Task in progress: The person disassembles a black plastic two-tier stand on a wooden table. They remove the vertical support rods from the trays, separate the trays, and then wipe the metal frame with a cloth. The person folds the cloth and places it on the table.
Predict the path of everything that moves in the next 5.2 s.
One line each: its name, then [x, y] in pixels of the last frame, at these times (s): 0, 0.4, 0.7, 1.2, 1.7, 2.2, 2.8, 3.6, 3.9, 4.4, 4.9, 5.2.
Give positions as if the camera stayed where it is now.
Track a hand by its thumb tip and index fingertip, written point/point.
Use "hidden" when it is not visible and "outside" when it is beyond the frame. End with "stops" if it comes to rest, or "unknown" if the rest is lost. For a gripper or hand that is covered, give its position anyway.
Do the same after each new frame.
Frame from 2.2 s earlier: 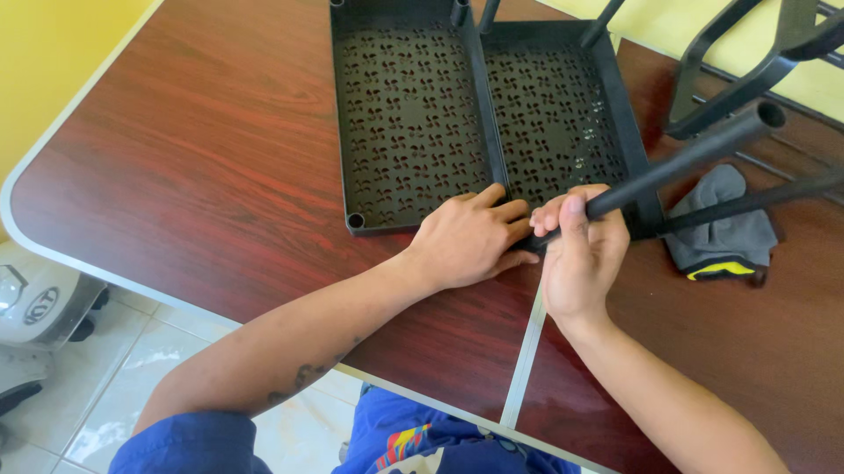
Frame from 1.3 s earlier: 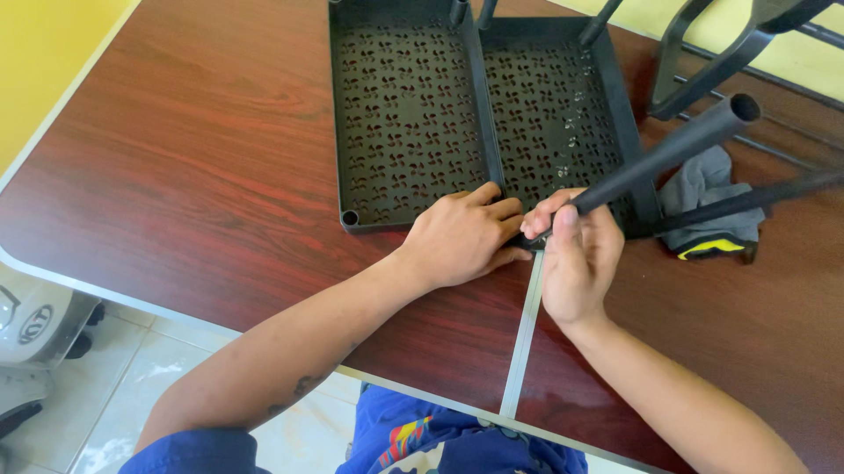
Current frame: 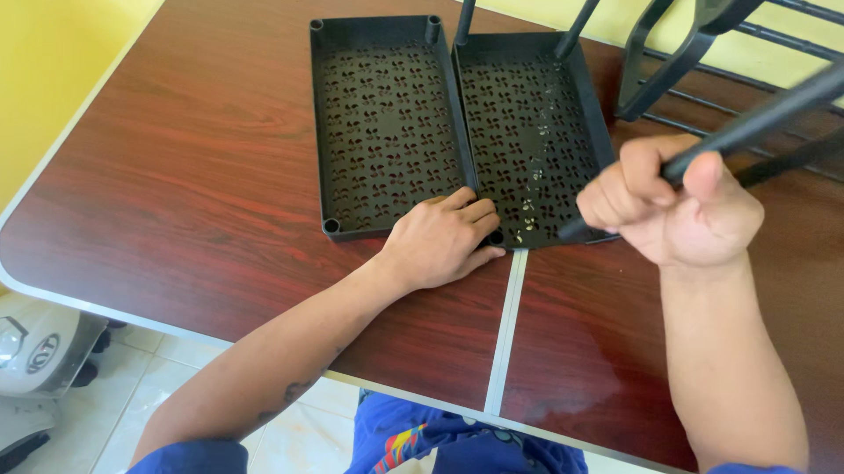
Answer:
black perforated plastic tray: [530, 134] [531, 142] [529, 143] [540, 139] [540, 139] [540, 139] [553, 155] [551, 148] [548, 152] [535, 143] [530, 155] [532, 154]
black support rod: [705, 155] [609, 98] [571, 104] [453, 135] [336, 128] [335, 143] stops
black support rod: [785, 162] [785, 162] [785, 162] [785, 162] [785, 162] [785, 162] [785, 162] [748, 193] [779, 181] [726, 187] [724, 196] [717, 190]
left hand: [500, 258]/[483, 231] [496, 257]/[486, 235] [494, 259]/[500, 227] [332, 121]/[307, 95] [339, 142]/[314, 103] [330, 151]/[327, 110] [537, 228]/[541, 180] [595, 263]/[624, 225] [598, 264]/[631, 230] [591, 263]/[608, 213] [605, 266]/[612, 231] [620, 265]/[614, 236]
right hand: [703, 167]/[671, 206] [596, 128]/[576, 110] [559, 142]/[558, 110] [447, 157]/[456, 124] [345, 172]/[356, 134] [342, 197]/[335, 142] [809, 247]/[797, 226] [679, 190]/[666, 226] [717, 187]/[693, 233] [644, 213]/[652, 208] [633, 191]/[638, 238] [659, 194]/[655, 235]

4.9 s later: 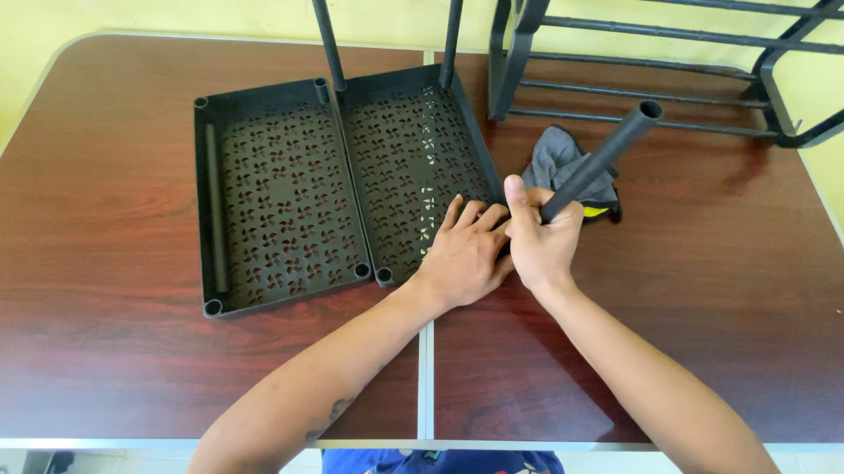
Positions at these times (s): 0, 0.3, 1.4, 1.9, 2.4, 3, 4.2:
black support rod: [587, 174] [575, 171] [609, 161] [601, 182] [595, 164] [589, 181] [612, 182]
left hand: [514, 261]/[514, 226] [525, 257]/[516, 230] [525, 249]/[512, 214] [518, 254]/[520, 206] [522, 252]/[514, 211] [517, 251]/[515, 203] [518, 256]/[523, 199]
right hand: [512, 186]/[531, 229] [530, 185]/[542, 222] [564, 170]/[566, 212] [530, 186]/[541, 211] [559, 173]/[565, 212] [521, 182]/[537, 208] [566, 165]/[580, 214]

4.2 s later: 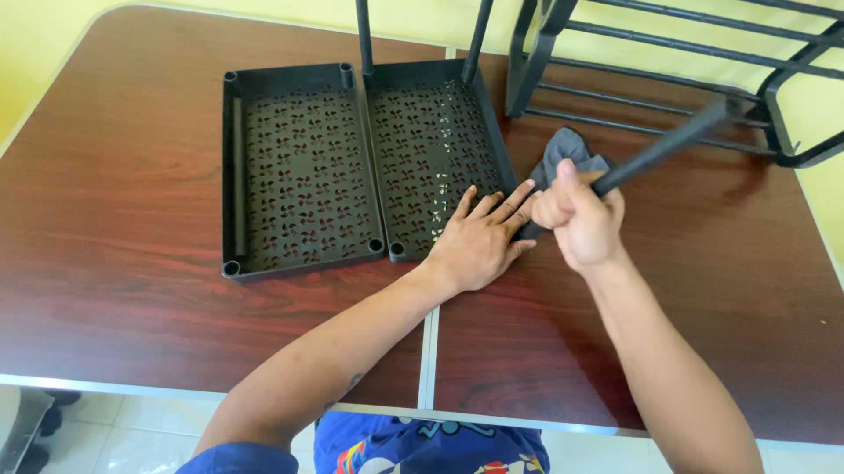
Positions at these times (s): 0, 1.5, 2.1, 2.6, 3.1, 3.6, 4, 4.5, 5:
black perforated plastic tray: [435, 155] [400, 153] [400, 153] [400, 153] [432, 188] [454, 240] [457, 242] [474, 242] [459, 260]
black perforated plastic tray: [301, 167] [301, 167] [301, 167] [301, 167] [295, 187] [297, 229] stops
black support rod: [630, 169] [287, 168] [249, 176] [249, 195] stops
black support rod: [364, 36] [364, 36] [364, 36] [364, 36] [364, 36] [364, 36] [381, 37] [387, 41] [386, 48]
left hand: [527, 248]/[536, 194] [238, 177]/[196, 138] [240, 172]/[213, 146] [326, 205]/[303, 156] [399, 292]/[402, 230] [391, 222]/[372, 182] [384, 160]/[370, 104] [387, 165]/[384, 133] [386, 152]/[388, 127]
right hand: [583, 159]/[592, 208] [266, 177]/[285, 147] [249, 191]/[259, 160] [406, 158]/[412, 126] [441, 235]/[439, 185] [429, 199]/[428, 170] [353, 105]/[369, 65] [345, 53]/[381, 92] [328, 60]/[361, 71]

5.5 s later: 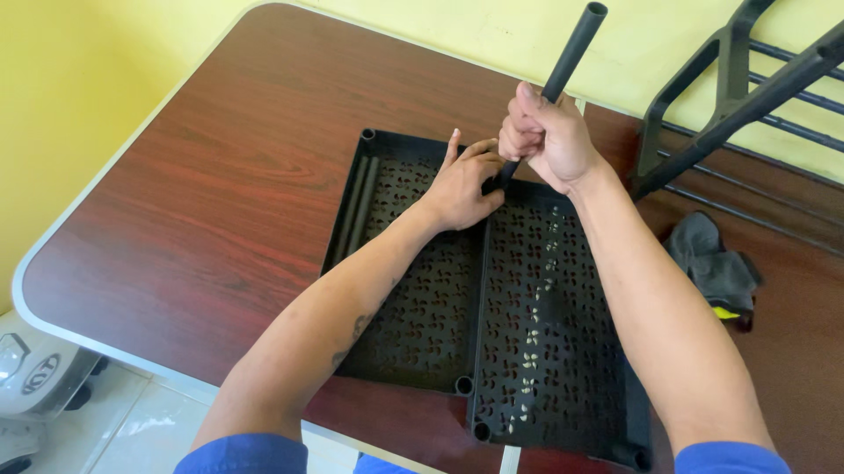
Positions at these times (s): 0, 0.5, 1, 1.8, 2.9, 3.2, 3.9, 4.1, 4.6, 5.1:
left hand: [496, 199]/[501, 174] [501, 194]/[507, 153] [498, 200]/[504, 173] [501, 190]/[510, 161] [502, 194]/[501, 176] stops
right hand: [530, 80]/[544, 124] [478, 104]/[514, 131] [533, 84]/[547, 134] [509, 95]/[513, 148] [518, 107]/[528, 151] [518, 113]/[512, 145] [522, 94]/[531, 140] [511, 119]/[510, 146] [516, 99]/[525, 144] [549, 58]/[529, 96]

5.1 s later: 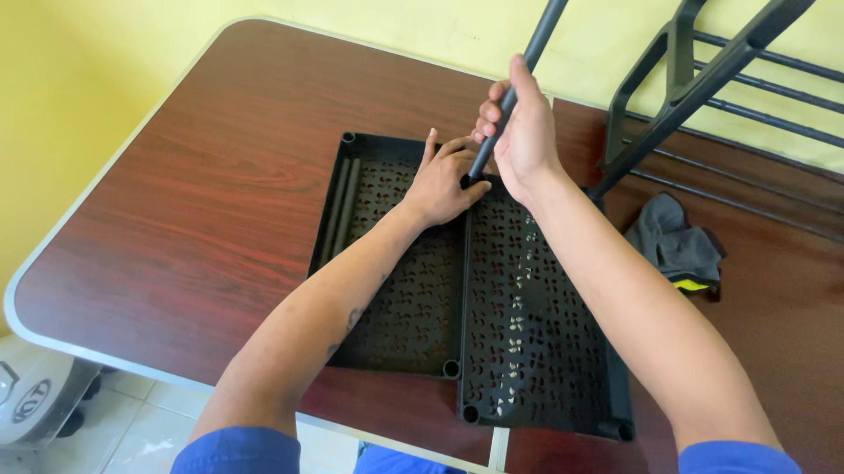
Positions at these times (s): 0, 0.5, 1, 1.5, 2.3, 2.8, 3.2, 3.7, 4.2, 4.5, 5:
black perforated plastic tray: [538, 303] [508, 322] [508, 322] [508, 322] [584, 313] [585, 322] [736, 384] outside outside outside outside
black support rod: [516, 87] [431, 200] [351, 253] [369, 255] stops
black support rod: [679, 112] [679, 112] [679, 112] [679, 112] [710, 130] [709, 133] [735, 128] outside [781, 124] [782, 160] outside
left hand: [485, 192]/[485, 175] [354, 179]/[341, 146] [344, 240]/[320, 199] [367, 241]/[346, 176] [618, 192]/[628, 180] [630, 186]/[614, 180] [706, 115]/[656, 168] [750, 224]/outside [800, 178]/[755, 177] [745, 209]/[742, 196] outside
right hand: [516, 61]/[500, 98] [423, 193]/[430, 205] [352, 267]/[375, 230] [516, 210]/[523, 187] [606, 237]/[611, 218] [599, 239]/[605, 216] [668, 235]/[649, 181] outside/[801, 176] outside/[822, 192] outside/[812, 205] outside/[839, 204]

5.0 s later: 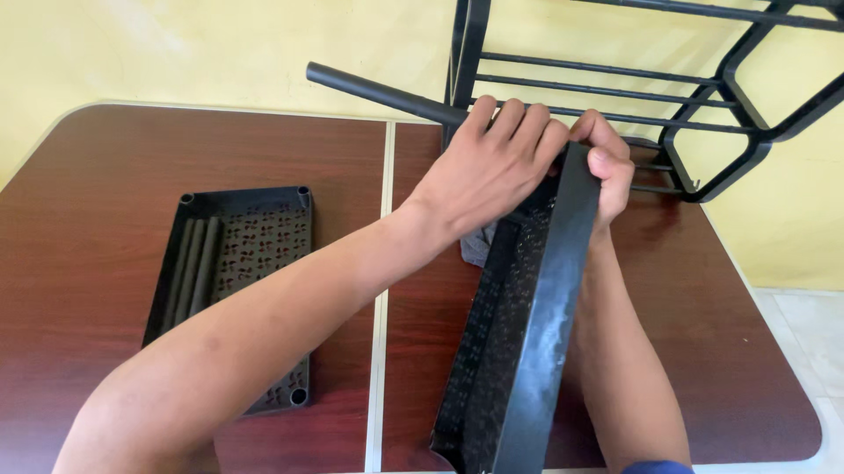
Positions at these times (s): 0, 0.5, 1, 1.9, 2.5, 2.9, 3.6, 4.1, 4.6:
black perforated plastic tray: [517, 323] [520, 332] [514, 323] [532, 318] [588, 301] [545, 297] [452, 288] [421, 263] [223, 312]
black support rod: [429, 109] [414, 146] [441, 110] [440, 136] [355, 207] [282, 257] [217, 302] [204, 298] [204, 298]
left hand: [546, 152]/[537, 133] [522, 179]/[503, 174] [529, 163]/[542, 125] [529, 167]/[539, 140] [437, 197]/[425, 192] [314, 188]/[316, 156] [244, 249]/[200, 215] [207, 267]/[149, 238] [192, 296]/[194, 271]
right hand: [599, 152]/[571, 152] [574, 163]/[547, 167] [596, 154]/[571, 161] [587, 152]/[564, 160] [725, 145]/[679, 157] [658, 143]/[617, 145] [498, 110]/[475, 129] [478, 91]/[450, 81] [350, 114]/[336, 119]

